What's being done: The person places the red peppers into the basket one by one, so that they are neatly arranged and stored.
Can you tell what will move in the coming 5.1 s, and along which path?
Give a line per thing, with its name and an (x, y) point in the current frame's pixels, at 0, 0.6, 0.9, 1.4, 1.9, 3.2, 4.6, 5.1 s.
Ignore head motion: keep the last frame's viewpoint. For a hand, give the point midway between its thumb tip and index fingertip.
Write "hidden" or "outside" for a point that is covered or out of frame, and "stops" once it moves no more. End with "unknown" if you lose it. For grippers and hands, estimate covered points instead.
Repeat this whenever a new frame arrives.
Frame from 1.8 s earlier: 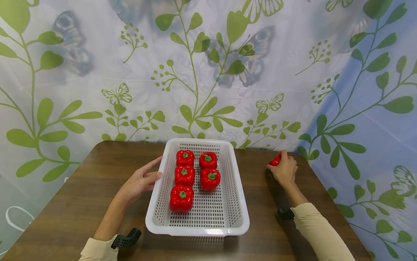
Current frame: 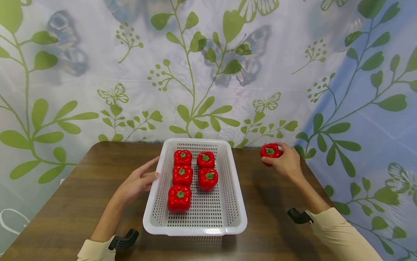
red bell pepper: (270, 154) (261, 150) (255, 148) (238, 153) (221, 169) (208, 201) stops
right hand: (273, 150) (264, 145) (257, 143) (240, 149) (222, 166) (209, 201) stops

